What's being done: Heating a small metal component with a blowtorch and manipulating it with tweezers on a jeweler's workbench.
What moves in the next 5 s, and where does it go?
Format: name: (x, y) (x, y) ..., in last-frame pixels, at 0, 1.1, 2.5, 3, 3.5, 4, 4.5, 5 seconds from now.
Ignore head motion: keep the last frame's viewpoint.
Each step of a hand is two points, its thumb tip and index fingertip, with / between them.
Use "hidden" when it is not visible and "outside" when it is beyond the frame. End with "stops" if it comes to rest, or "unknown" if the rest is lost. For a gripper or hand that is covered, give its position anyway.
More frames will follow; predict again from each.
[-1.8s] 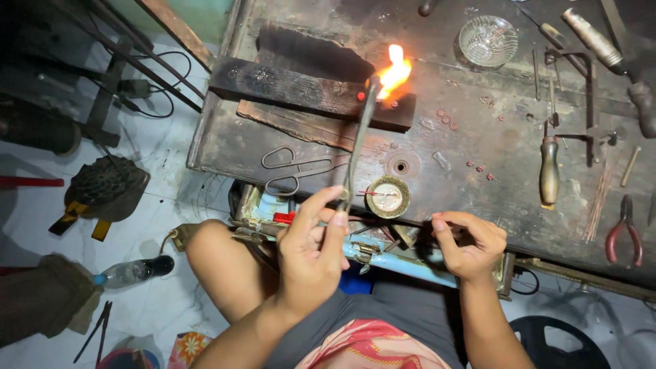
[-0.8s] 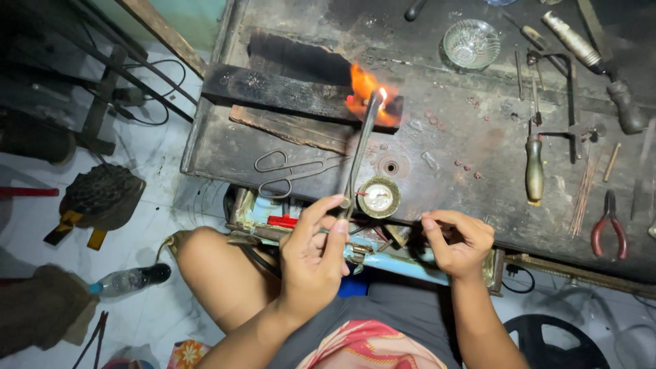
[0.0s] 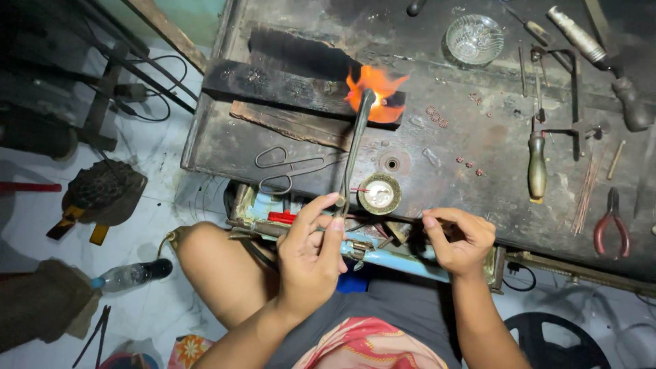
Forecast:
metal gas blowtorch with hose: (353, 156) (356, 153) (344, 151) (338, 151) (337, 150) (351, 153) (380, 157) (380, 157)
left hand: (336, 224)/(332, 197) (334, 220)/(331, 193) (327, 216)/(324, 191) (323, 214)/(320, 191) (323, 214)/(320, 191) (332, 217)/(332, 195) (348, 220)/(364, 202) (346, 220)/(365, 202)

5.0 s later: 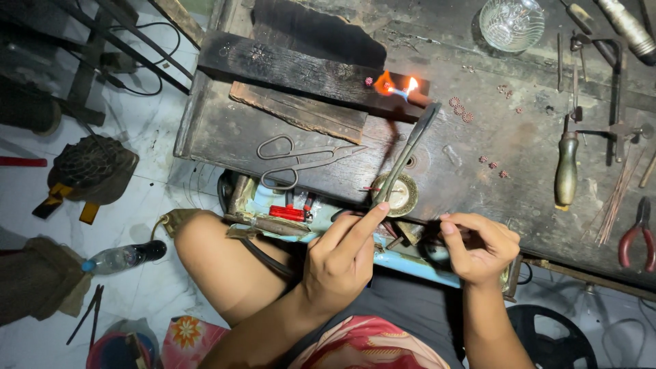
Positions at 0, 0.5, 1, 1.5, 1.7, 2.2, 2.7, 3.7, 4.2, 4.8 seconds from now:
metal gas blowtorch with hose: (404, 156) (354, 142) (353, 148) (376, 158) (382, 151) (382, 161) (376, 150) (397, 160) (390, 147) (402, 156)
left hand: (360, 224)/(385, 207) (337, 212)/(338, 188) (337, 215)/(334, 189) (360, 233)/(356, 206) (365, 232)/(356, 201) (363, 236)/(359, 206) (362, 233)/(355, 201) (373, 240)/(367, 209) (368, 228)/(368, 194) (372, 230)/(374, 198)

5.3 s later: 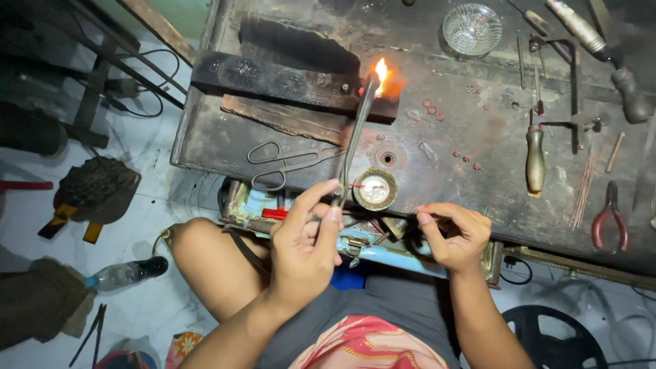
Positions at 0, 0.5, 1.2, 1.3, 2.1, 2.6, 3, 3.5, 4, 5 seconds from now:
metal gas blowtorch with hose: (353, 144) (361, 154) (351, 147) (365, 152) (358, 151) (358, 145) (349, 143) (345, 148) (343, 147) (338, 140)
left hand: (337, 215)/(335, 184) (339, 219)/(340, 190) (334, 215)/(336, 186) (340, 219)/(344, 193) (335, 219)/(335, 192) (334, 214)/(334, 188) (326, 213)/(325, 187) (325, 214)/(324, 189) (322, 214)/(323, 189) (320, 205)/(319, 181)

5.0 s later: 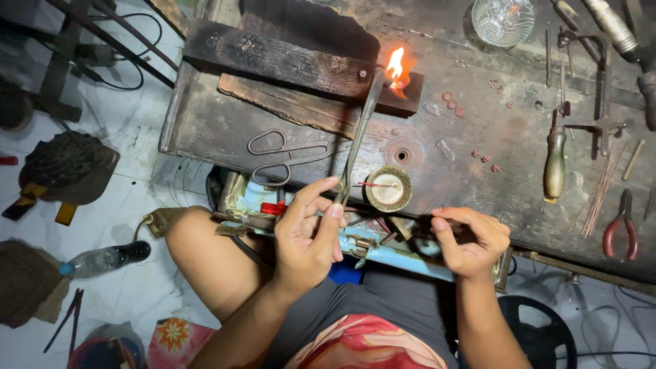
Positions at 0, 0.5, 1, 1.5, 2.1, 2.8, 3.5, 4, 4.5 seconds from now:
metal gas blowtorch with hose: (359, 135) (357, 133) (362, 137) (371, 141) (415, 157) (418, 157) (416, 154) (221, 125) (4, 152)
left hand: (335, 207)/(335, 180) (334, 204)/(334, 177) (338, 208)/(338, 181) (345, 212)/(348, 186) (370, 227)/(395, 208) (373, 225)/(397, 207) (370, 218)/(397, 201) (243, 203)/(227, 177) outside
right hand: (435, 217)/(436, 216) (434, 216)/(435, 215) (435, 216)/(436, 217) (435, 217)/(436, 216) (439, 216)/(439, 216) (439, 215)/(439, 216) (437, 217)/(437, 217) (435, 233)/(432, 231) (380, 269)/(389, 251)

